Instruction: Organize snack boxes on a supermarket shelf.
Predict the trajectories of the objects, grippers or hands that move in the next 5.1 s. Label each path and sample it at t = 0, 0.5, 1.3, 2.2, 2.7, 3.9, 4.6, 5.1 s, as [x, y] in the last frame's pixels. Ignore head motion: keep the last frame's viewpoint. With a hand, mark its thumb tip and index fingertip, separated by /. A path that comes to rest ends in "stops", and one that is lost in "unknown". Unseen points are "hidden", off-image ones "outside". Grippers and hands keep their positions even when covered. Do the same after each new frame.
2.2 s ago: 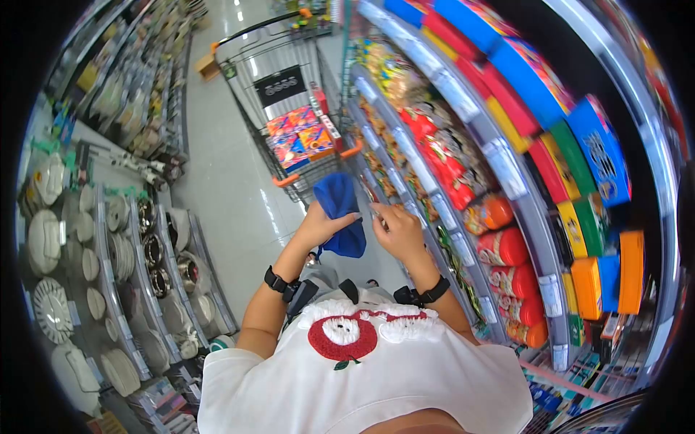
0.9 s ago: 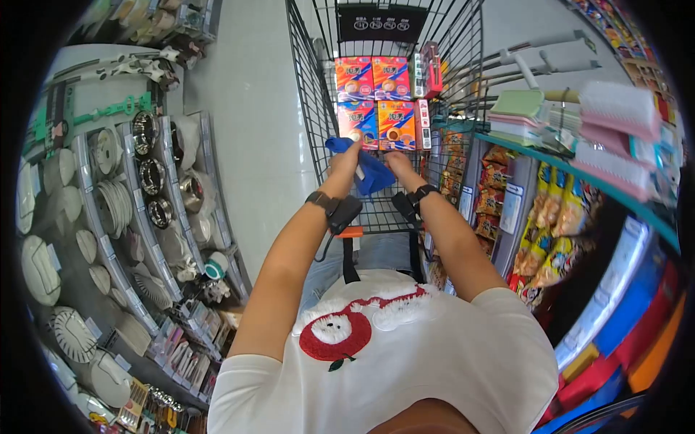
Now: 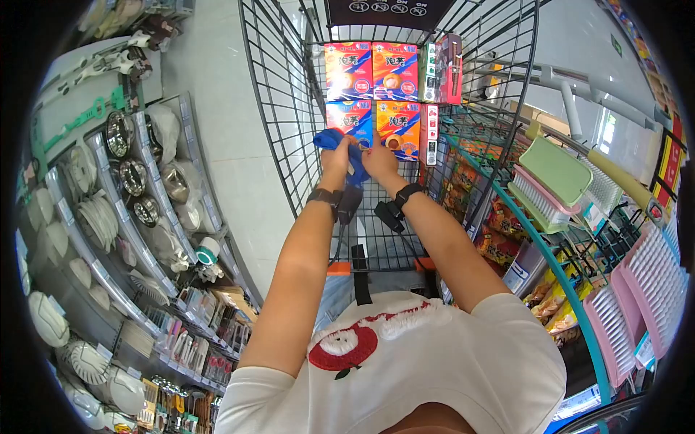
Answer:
blue cleaning cloth: [343, 152] [355, 150] [330, 331] [297, 403] hidden [270, 420] [278, 411] [345, 405]
blue cream puff snack box: [350, 124] [358, 123] [351, 253] [335, 400] [341, 402] [272, 409] [308, 385] [368, 399]
left hand: [350, 139]/[348, 143] [362, 145]/[339, 140] [328, 330]/[326, 331] [300, 410]/[314, 402] [334, 406]/[349, 405] [275, 422]/[266, 423] [267, 416]/[280, 409] [343, 410]/[355, 403]
right hand: [366, 152]/[379, 131] [373, 148]/[378, 140] [370, 292]/[347, 222] [331, 424]/outside [345, 422]/[344, 433] [281, 414]/[270, 403] [298, 397]/[301, 388] [363, 410]/[376, 412]

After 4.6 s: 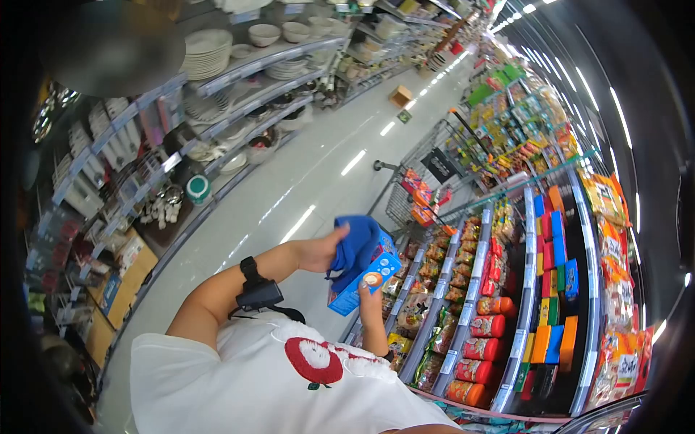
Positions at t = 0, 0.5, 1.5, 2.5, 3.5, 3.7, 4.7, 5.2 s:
blue cleaning cloth: [354, 247] [422, 312] [463, 200] [478, 180] [483, 185] [473, 199] [543, 209] [551, 223]
blue cream puff snack box: [369, 277] [437, 317] [455, 213] [477, 202] [470, 193] [500, 215] [556, 234] [565, 242]
left hand: [350, 224]/[369, 239] [429, 304]/[430, 316] [460, 190]/[467, 215] [481, 182]/[485, 202] [478, 180]/[482, 198] [478, 194]/[478, 205] [548, 207]/[551, 203] [558, 221]/[561, 221]
right hand: [357, 280]/[371, 265] [445, 320]/[461, 313] [465, 215]/[493, 211] [471, 194]/[489, 185] [468, 193]/[489, 180] [490, 209]/[513, 214] [568, 250]/[561, 236] [566, 255]/[562, 244]

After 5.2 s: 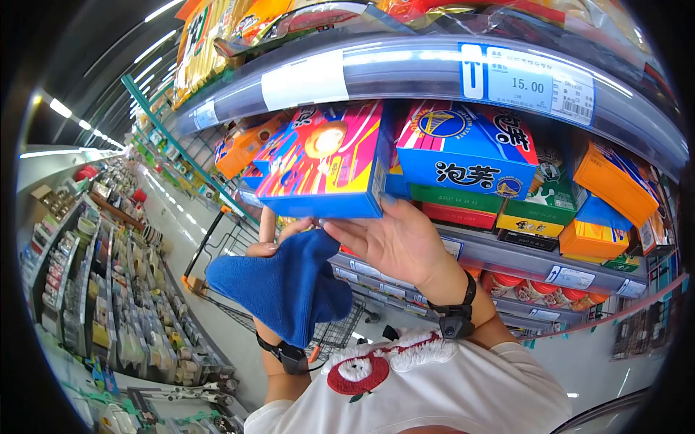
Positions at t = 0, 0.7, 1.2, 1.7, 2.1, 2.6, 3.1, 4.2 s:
blue cleaning cloth: [285, 284] [288, 248] [291, 320] [287, 383] [299, 352] [318, 317] [293, 295] [265, 315]
blue cream puff snack box: [326, 161] [345, 139] [346, 131] stops
slim pink wafer roll box: [293, 267] [293, 267] [293, 267] [293, 267] [293, 267] [293, 267] [293, 267] [269, 304]
left hand: [269, 250]/[265, 218] [293, 217]/[288, 184] [275, 314]/[288, 305] [267, 383]/[278, 376] [287, 367]/[293, 362] [292, 329]/[296, 326] [266, 284]/[273, 285] [253, 293]/[261, 292]
right hand: [377, 193]/[337, 190] [393, 178]/[338, 181] [295, 310]/[288, 289] [289, 367]/[290, 355] [300, 337]/[300, 335] [305, 303]/[313, 297] [284, 279]/[295, 268] [261, 312]/[264, 300]

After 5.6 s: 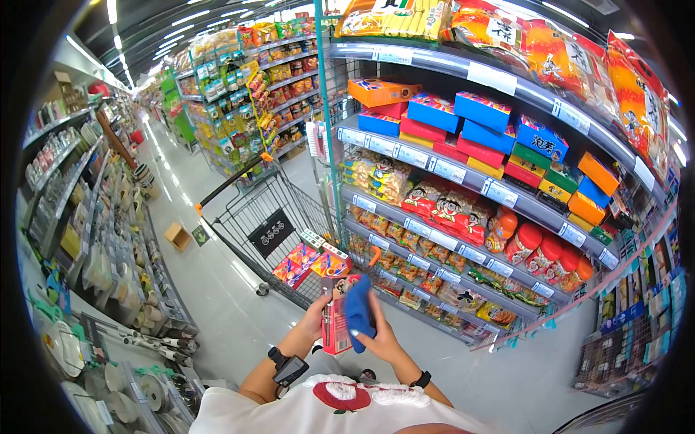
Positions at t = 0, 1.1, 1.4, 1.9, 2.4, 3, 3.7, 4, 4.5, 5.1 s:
blue cleaning cloth: [359, 311] [390, 309] [376, 308] [370, 326] [371, 342] [379, 348] [389, 340] [404, 333] [397, 340] [385, 325]
slim pink wafer roll box: [338, 315] [373, 343] [366, 343] [378, 360] [380, 363] [379, 366] [378, 365] [384, 363] [381, 364] [377, 361]
left hand: [327, 292]/[349, 292] [366, 322]/[382, 323] [357, 312]/[377, 320] [378, 323]/[392, 330] [372, 324]/[388, 336] [370, 321]/[386, 336] [373, 326]/[388, 335] [389, 360]/[389, 339] [384, 358]/[382, 339] [381, 351]/[380, 334]
right hand: [357, 329]/[368, 295] [385, 308]/[394, 298] [377, 318]/[388, 299] [379, 343]/[379, 316] [377, 356]/[371, 337] [384, 358]/[372, 343] [388, 344]/[385, 326] [404, 329]/[401, 324] [391, 334]/[394, 331] [376, 328]/[382, 310]

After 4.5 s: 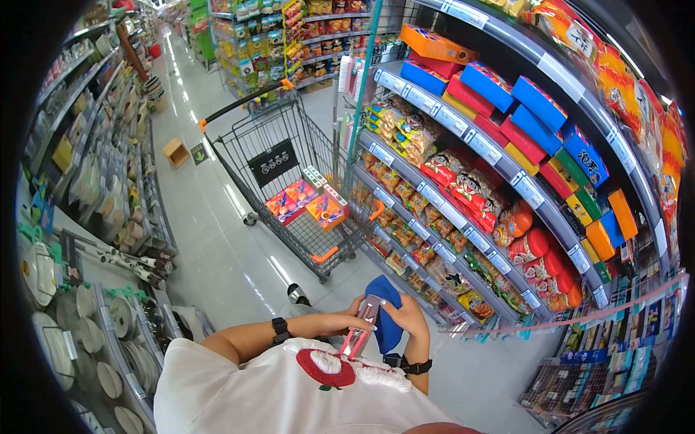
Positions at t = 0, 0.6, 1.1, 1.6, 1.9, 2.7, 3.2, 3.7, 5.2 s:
blue cleaning cloth: [386, 310] [379, 292] [387, 301] [390, 315] [397, 300] [366, 276] [360, 295] [428, 340] [587, 258]
slim pink wafer roll box: [359, 329] [345, 330] [344, 331] [370, 329] [377, 279] [299, 211] [302, 224] [491, 282] [601, 208]
left hand: [368, 326]/[367, 303] [367, 318]/[367, 298] [379, 316]/[379, 300] [377, 301]/[380, 312] [372, 252]/[382, 263] [332, 239]/[354, 212] [340, 263]/[368, 240] [441, 266]/[462, 256] [578, 238]/[580, 191]
right hand: [381, 303]/[384, 299] [369, 293]/[379, 274] [380, 294]/[382, 283] [387, 310]/[391, 302] [393, 320]/[394, 298] [377, 262]/[381, 252] [370, 274]/[375, 270] [437, 319]/[441, 302] [595, 241]/[610, 224]

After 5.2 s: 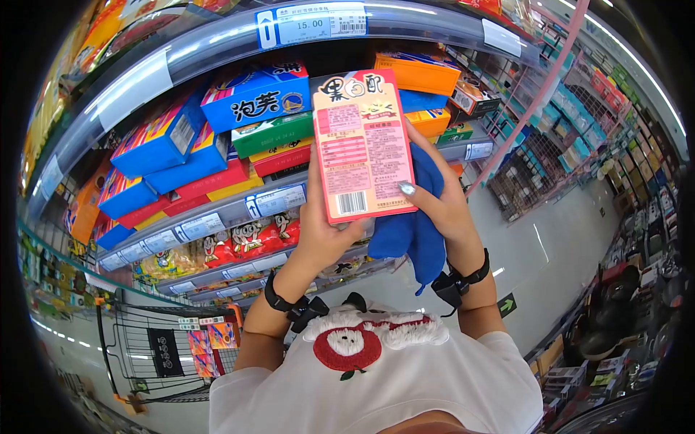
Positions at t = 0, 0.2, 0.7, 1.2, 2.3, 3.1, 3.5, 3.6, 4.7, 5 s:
blue cleaning cloth: [413, 222] [410, 210] [405, 206] [405, 180] [376, 199] [383, 361] [263, 414] [236, 433] [213, 374] [225, 372]
slim pink wafer roll box: [362, 145] [352, 134] [352, 127] [352, 110] [345, 98] outside outside outside hidden hidden
left hand: [373, 215]/[316, 146] [364, 204]/[307, 143] [371, 183]/[309, 124] [371, 169]/[318, 113] [344, 166]/[323, 109] outside unknown
right hand: [401, 189]/[406, 128] [390, 178]/[392, 112] [402, 140]/[389, 124] [398, 138]/[409, 111] [366, 178]/[379, 116] [355, 357]/[335, 338] [269, 419]/[246, 406] outside/[220, 429] [195, 368]/[196, 355] [205, 362]/[215, 349]

